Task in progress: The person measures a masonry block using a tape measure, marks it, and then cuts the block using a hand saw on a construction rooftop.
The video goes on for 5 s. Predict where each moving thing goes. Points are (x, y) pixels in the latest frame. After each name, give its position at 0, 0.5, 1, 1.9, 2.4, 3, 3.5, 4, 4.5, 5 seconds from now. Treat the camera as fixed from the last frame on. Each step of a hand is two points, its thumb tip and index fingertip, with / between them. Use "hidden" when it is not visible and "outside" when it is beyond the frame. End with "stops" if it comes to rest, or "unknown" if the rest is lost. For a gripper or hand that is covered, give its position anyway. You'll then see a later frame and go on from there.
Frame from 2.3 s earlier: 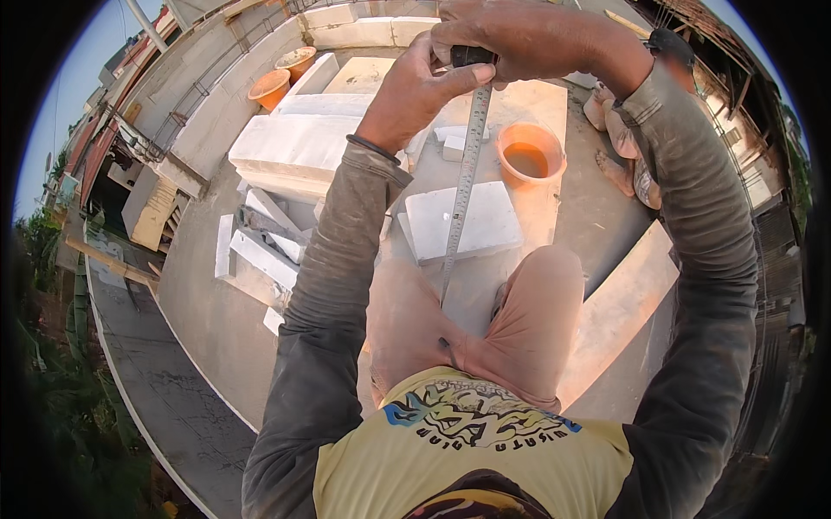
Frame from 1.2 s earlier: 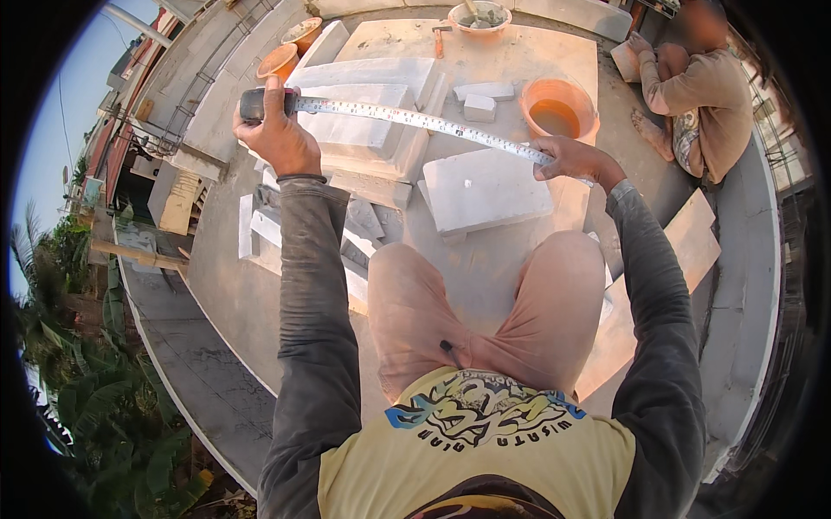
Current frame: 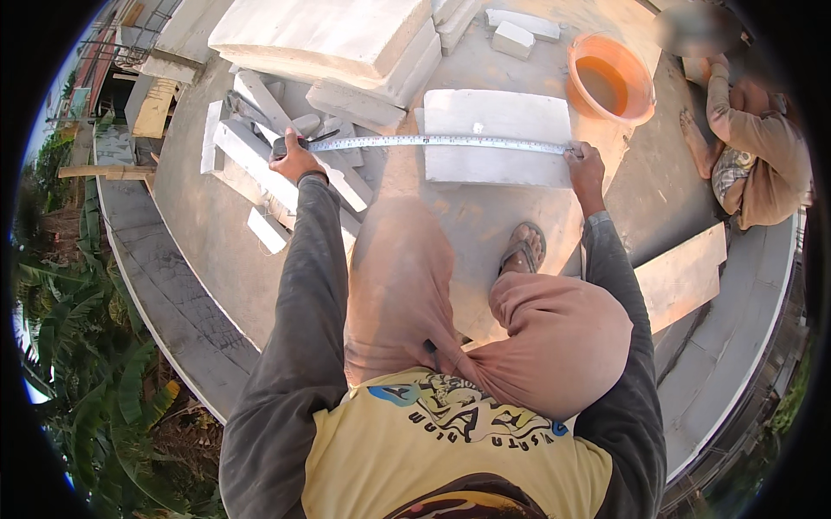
black and pink tape measure: (287, 148) (290, 144) (304, 133) (98, 476) hidden hidden (50, 256) (111, 97) outside hidden
left hand: (289, 129)/(279, 146) (284, 131)/(277, 149) (288, 126)/(284, 143) (153, 407)/(179, 378) (93, 459)/(109, 428) (79, 427)/(96, 383) (45, 209)/(69, 212) (108, 71)/(124, 75) outside unknown
right hand: (566, 154)/(571, 143) (570, 156)/(571, 147) (589, 154)/(590, 148) unknown

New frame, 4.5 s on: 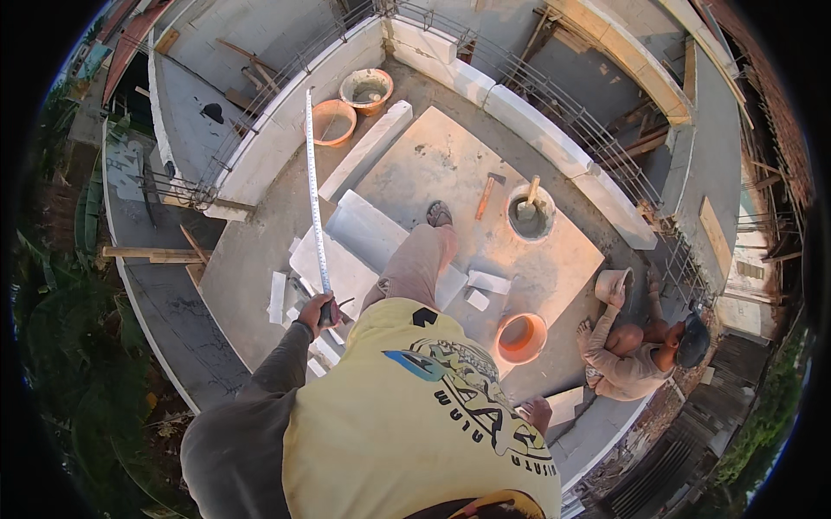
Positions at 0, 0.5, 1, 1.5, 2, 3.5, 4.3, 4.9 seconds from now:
black and pink tape measure: (327, 313) (373, 212) (414, 187) (486, 230) (471, 285) (401, 307) (426, 343) (430, 349)
long white masonry block: (335, 270) (335, 270) (335, 270) (335, 270) (335, 270) (321, 275) (325, 283) (345, 291)
left hand: (329, 294)/(331, 301) (379, 191)/(380, 203) (426, 175)/(413, 184) (485, 218)/(484, 229) (464, 296)/(465, 296) (394, 316)/(394, 315) (416, 337)/(421, 338) (419, 340)/(422, 340)
right hand: (536, 396)/(535, 393) (558, 122)/(554, 121) (423, 21)/(421, 18) (378, 113)/(376, 119) (341, 208)/(336, 202) (277, 223)/(278, 220) (282, 254)/(268, 253) (315, 260)/(309, 266)

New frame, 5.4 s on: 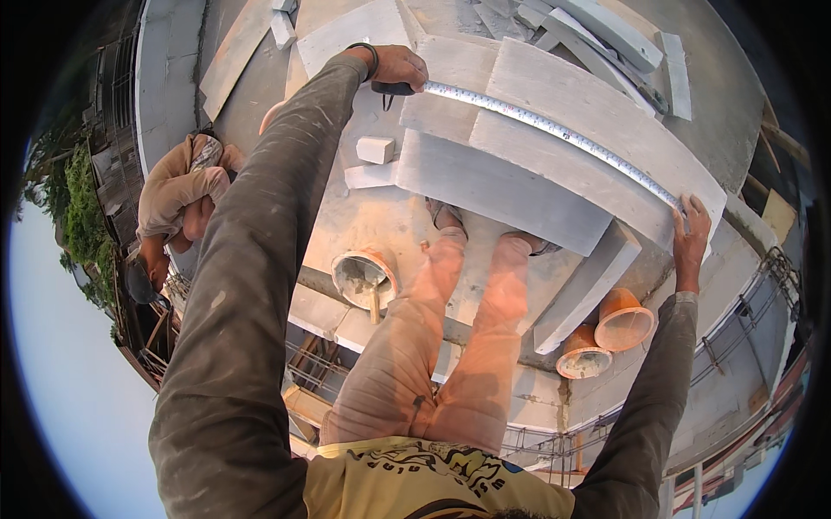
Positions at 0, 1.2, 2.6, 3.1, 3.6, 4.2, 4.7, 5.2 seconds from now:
black and pink tape measure: (393, 86) (409, 117) (420, 315) (379, 488) outside (401, 512) (406, 493) (397, 461)
left hand: (418, 91)/(421, 87) (456, 112)/(452, 113) (430, 297)/(449, 304) (391, 484)/(424, 459) outside outside/(444, 497) outside/(443, 495) (418, 510)/(457, 463)
right hand: (677, 211)/(685, 194) (684, 229)/(687, 208) (566, 218)/(564, 215) (756, 350)/(747, 321) unknown

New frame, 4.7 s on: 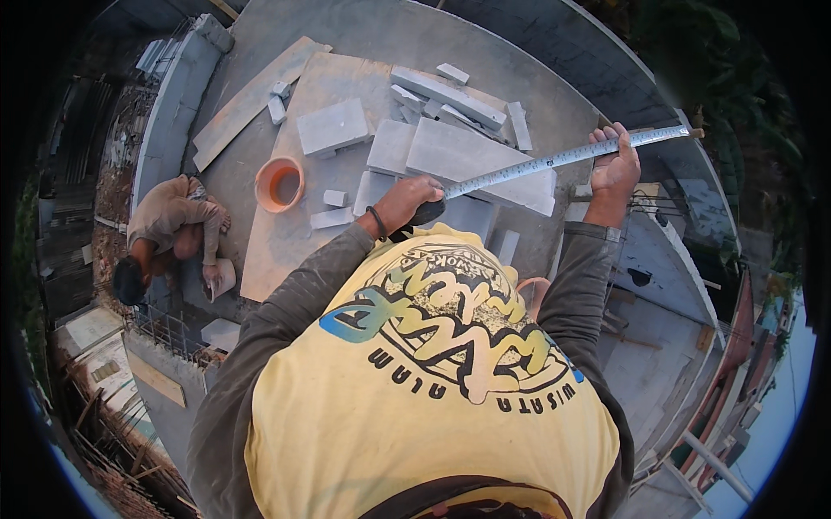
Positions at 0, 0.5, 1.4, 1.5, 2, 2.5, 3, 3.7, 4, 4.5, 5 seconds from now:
black and pink tape measure: (426, 210) (416, 212) (390, 143) (394, 134) (400, 119) stops
left hand: (437, 192)/(440, 195) (435, 197)/(440, 201) (402, 144)/(401, 146) (405, 138)/(405, 139) (409, 120)/(406, 122) stops
right hand: (627, 134)/(615, 124) (599, 139)/(589, 132) (505, 175)/(502, 180) (509, 170)/(506, 175) (510, 162)/(507, 166) (511, 158)/(506, 166) (537, 168)/(542, 158) stops

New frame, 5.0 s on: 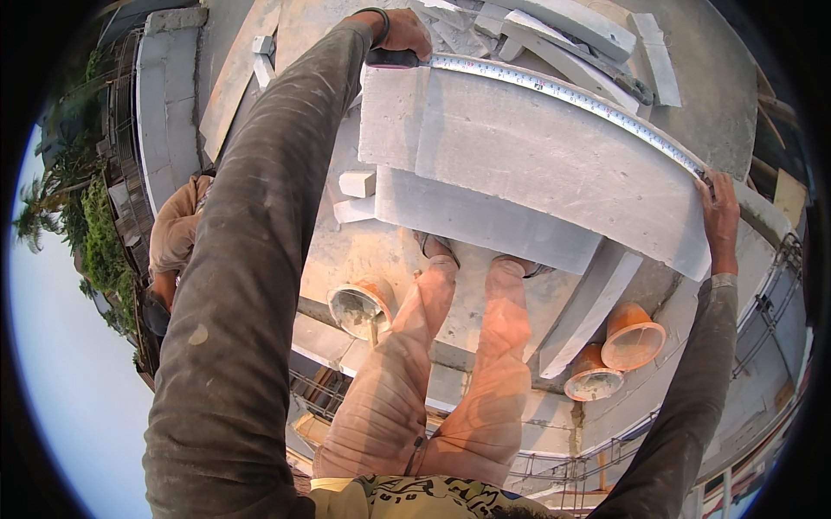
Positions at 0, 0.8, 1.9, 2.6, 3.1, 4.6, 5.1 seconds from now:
black and pink tape measure: (393, 57) (394, 59) (392, 60) (402, 58) (361, 159) (388, 164) (389, 165)
left hand: (422, 56)/(421, 52) (417, 58)/(417, 59) (421, 60)/(425, 58) (421, 58)/(420, 60) (389, 154)/(389, 155) (400, 156)/(398, 156) (399, 157)/(397, 158)
right hand: (703, 182)/(709, 167) (700, 175)/(707, 162) (706, 175)/(711, 160) (702, 183)/(708, 170) (661, 260)/(666, 244) (660, 265)/(668, 252) (674, 241)/(681, 226)

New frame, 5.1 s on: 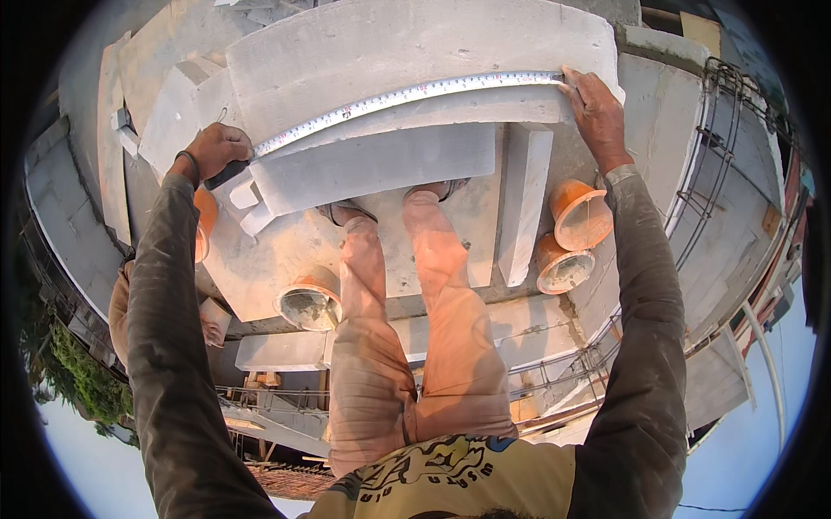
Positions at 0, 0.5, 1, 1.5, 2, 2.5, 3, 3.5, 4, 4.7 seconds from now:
black and pink tape measure: (227, 171) (226, 173) (291, 349) (425, 413) (512, 471) (563, 452) (427, 326) (298, 178) (289, 166) (289, 166)
left hand: (245, 156)/(246, 157) (245, 153)/(245, 155) (304, 327)/(306, 328) (413, 378)/(410, 377) outside (244, 502)/(248, 472) (362, 375)/(341, 358) (349, 351)/(327, 333) (332, 343)/(312, 328) (375, 313)/(357, 296)
right hand: (565, 98)/(566, 80) (563, 111)/(564, 93) (514, 288)/(535, 258) (417, 461)/(408, 372) (481, 492)/(469, 456) (535, 419)/(532, 379) (395, 328)/(412, 301) (307, 190)/(296, 159) (381, 237)/(383, 214) (507, 249)/(508, 240)

